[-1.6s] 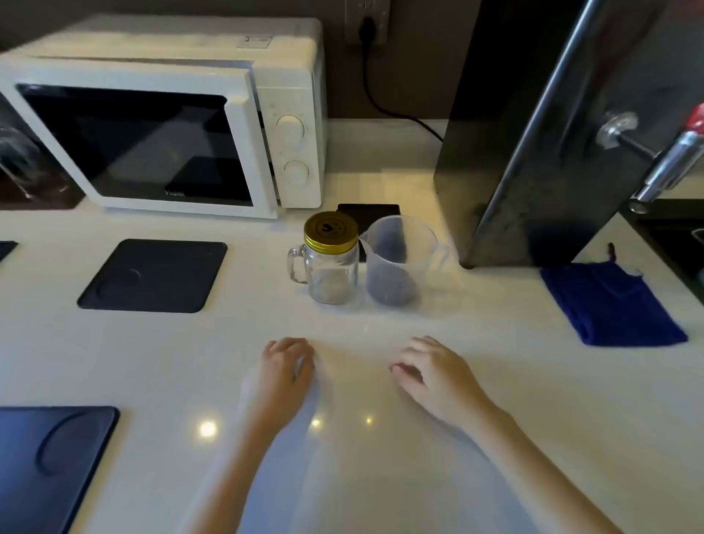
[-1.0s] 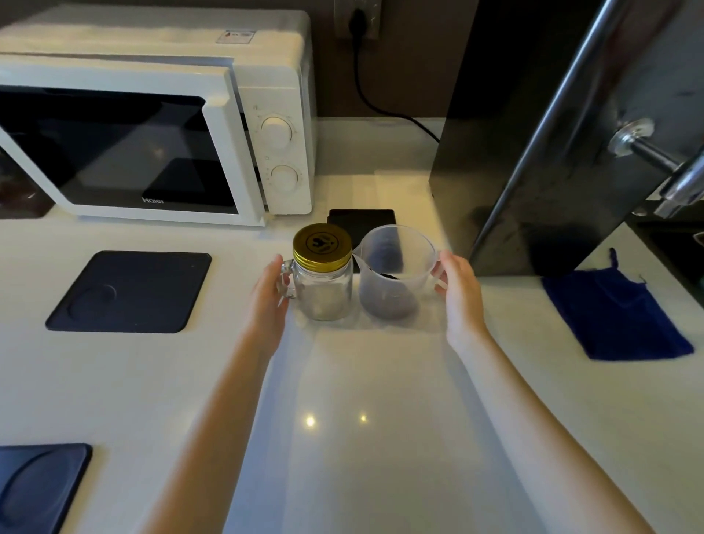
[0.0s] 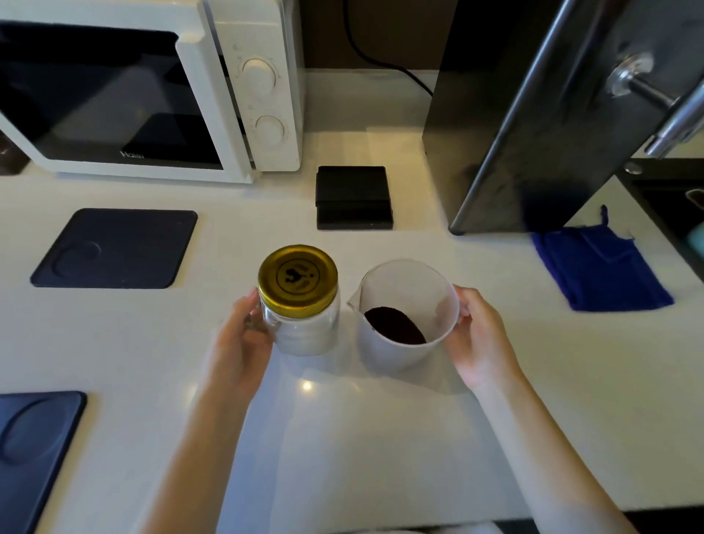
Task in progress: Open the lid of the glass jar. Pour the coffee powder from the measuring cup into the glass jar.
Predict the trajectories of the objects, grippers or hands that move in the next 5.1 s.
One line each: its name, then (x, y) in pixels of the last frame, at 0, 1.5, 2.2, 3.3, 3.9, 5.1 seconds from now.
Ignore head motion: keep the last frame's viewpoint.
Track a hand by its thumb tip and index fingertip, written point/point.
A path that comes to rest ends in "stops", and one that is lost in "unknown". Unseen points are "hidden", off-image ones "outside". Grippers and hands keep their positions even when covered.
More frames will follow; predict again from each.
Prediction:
glass jar with handle: (301, 320) (306, 356) (309, 345) (304, 345) (310, 349) (351, 330)
gold metal jar lid: (298, 280) (297, 321) (365, 269) (368, 283) (368, 283) hidden
translucent plastic measuring cup: (404, 315) (416, 342) (416, 342) (412, 340) (416, 323) (412, 242)
left hand: (264, 285)/(279, 298) (315, 390)/(284, 331) (308, 383)/(283, 338) (255, 342)/(277, 332) (265, 311)/(268, 348) (332, 298)/(302, 343)
right hand: (442, 295)/(464, 311) (278, 366)/(273, 280) (360, 290)/(364, 237) (468, 305)/(452, 331) (480, 268)/(457, 314) (387, 185)/(402, 186)

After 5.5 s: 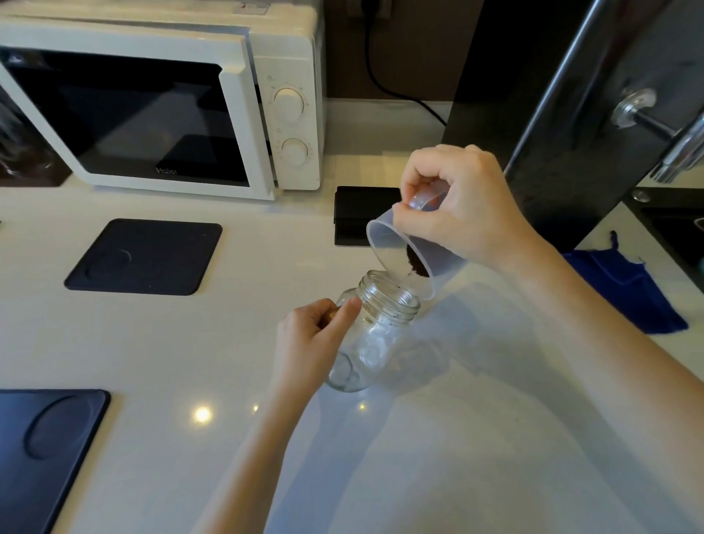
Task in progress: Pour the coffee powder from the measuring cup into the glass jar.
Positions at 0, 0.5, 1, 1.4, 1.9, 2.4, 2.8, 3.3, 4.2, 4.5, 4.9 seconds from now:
translucent plastic measuring cup: (424, 248) (420, 251) (418, 251) (414, 250) (414, 250) (414, 249) (412, 250) (410, 248) stops
right hand: (389, 200)/(404, 200) (381, 207)/(399, 205) (381, 209)/(396, 207) (380, 213)/(393, 210) (379, 213)/(392, 210) (378, 215)/(393, 213) (377, 215)/(392, 213) (374, 214)/(388, 211) (371, 217)/(385, 213) stops

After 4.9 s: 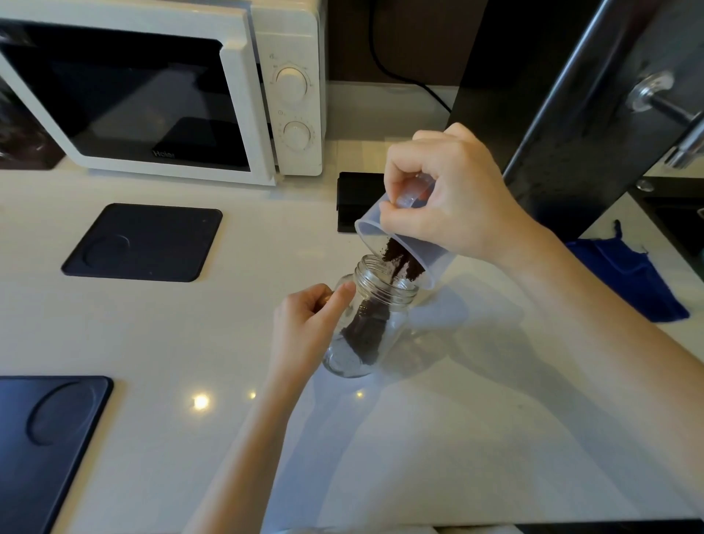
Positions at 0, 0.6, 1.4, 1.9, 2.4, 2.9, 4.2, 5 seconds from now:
right hand: (379, 201)/(393, 196) (376, 203)/(392, 197) (371, 203)/(387, 196) (369, 204)/(385, 200) (368, 205)/(383, 203) (367, 206)/(382, 204) (362, 211)/(377, 212) (363, 214)/(381, 214)

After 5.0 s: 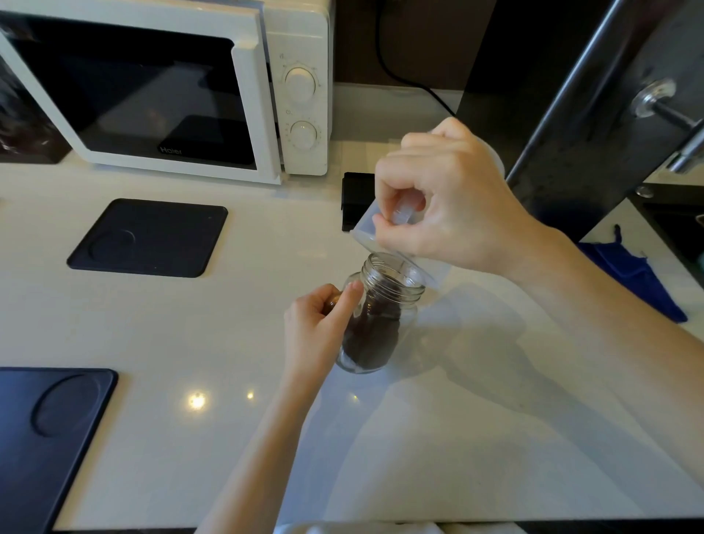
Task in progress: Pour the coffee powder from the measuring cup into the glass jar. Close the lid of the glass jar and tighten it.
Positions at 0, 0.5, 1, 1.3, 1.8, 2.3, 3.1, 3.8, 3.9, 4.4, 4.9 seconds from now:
glass jar with handle: (375, 315) (379, 314) (369, 327) (356, 326) (348, 328) (347, 329) (347, 329) (349, 324) (349, 324) (346, 334) (348, 339)
gold metal jar lid: hidden hidden hidden (396, 279) (396, 279) (396, 279) (401, 262) (410, 258) (406, 261) (355, 292) (353, 302)
translucent plastic measuring cup: (417, 224) (423, 222) (433, 248) (463, 288) (450, 323) stops
left hand: (354, 280)/(337, 323) (359, 279)/(337, 321) (344, 298)/(325, 332) (323, 295)/(308, 332) (309, 302)/(301, 336) (287, 322)/(301, 325) (335, 396)/(290, 329) (365, 357)/(335, 285) (364, 358)/(335, 285) (367, 353)/(334, 288) (368, 353)/(336, 290)
right hand: (375, 211)/(392, 211) (382, 209)/(400, 209) (443, 186)/(459, 195) (501, 251)/(501, 254) (487, 298)/(497, 313) (485, 275)/(476, 270) (397, 284)/(394, 232) (411, 303)/(370, 224) (406, 306)/(365, 227) (360, 334)/(316, 265) (336, 347)/(346, 282)

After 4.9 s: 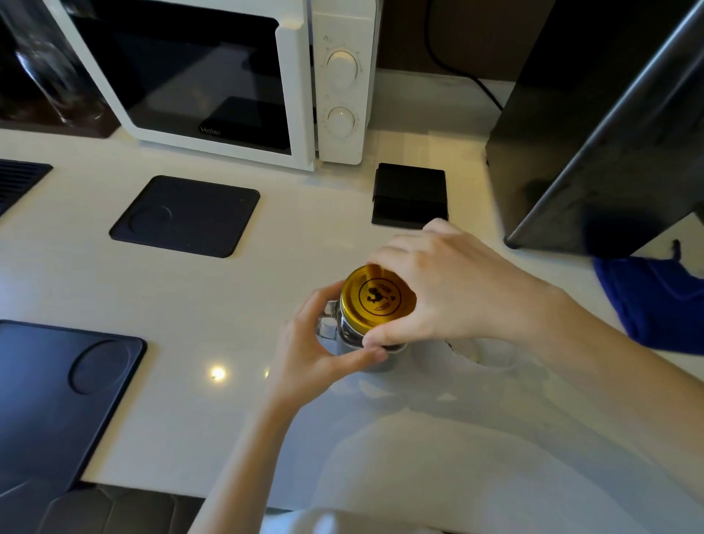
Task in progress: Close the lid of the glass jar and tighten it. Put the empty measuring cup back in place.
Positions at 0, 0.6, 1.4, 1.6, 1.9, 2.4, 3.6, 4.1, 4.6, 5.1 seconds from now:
glass jar with handle: (368, 335) (371, 335) (371, 335) (369, 332) (370, 301) (370, 230) (373, 225) stops
gold metal jar lid: (377, 299) (380, 302) (380, 301) (381, 296) (380, 266) (378, 191) (378, 186) stops
translucent plastic measuring cup: (482, 338) (482, 338) (482, 338) (482, 338) (482, 338) (482, 338) (475, 332) (471, 328) (463, 243) (447, 223)
left hand: (388, 353)/(361, 284) (389, 353)/(359, 283) (389, 353)/(360, 283) (392, 346)/(360, 280) (390, 309)/(360, 254) (384, 231)/(359, 195) (361, 329)/(351, 290) stops
right hand: (356, 344)/(372, 277) (368, 328)/(370, 254) (370, 346)/(365, 269) (367, 338)/(366, 268) (363, 306)/(364, 243) (363, 218)/(372, 163) (554, 292)/(532, 299) (530, 303)/(531, 339) (520, 220)/(517, 245) (498, 208)/(483, 229)

